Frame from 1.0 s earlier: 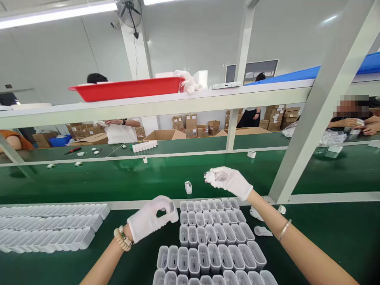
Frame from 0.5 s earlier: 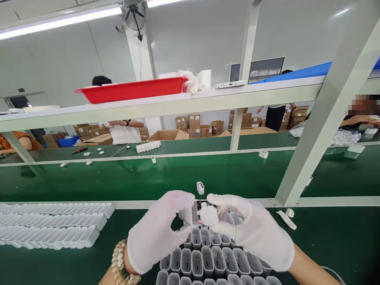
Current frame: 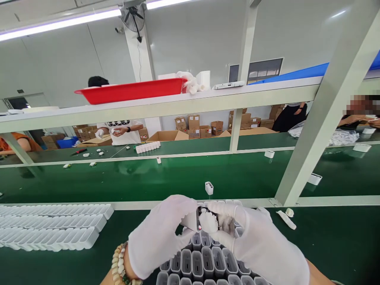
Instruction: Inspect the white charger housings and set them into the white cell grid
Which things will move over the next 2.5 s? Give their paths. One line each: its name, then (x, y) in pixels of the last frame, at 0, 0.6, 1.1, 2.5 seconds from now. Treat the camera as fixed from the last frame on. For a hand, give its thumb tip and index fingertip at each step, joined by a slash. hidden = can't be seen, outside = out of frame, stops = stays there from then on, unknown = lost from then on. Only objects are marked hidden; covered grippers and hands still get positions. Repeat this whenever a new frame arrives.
white charger housing shell: (190, 219) (191, 223) (191, 220) (198, 237)
charger circuit insert with white cap: (208, 221) (203, 223) (199, 217) (207, 232)
left hand: (183, 224)/(195, 226) (185, 226)/(200, 215) (189, 224)/(197, 214) (203, 248)/(200, 232)
right hand: (205, 220)/(210, 234) (205, 233)/(190, 217) (194, 238)/(196, 234) (201, 244)/(189, 219)

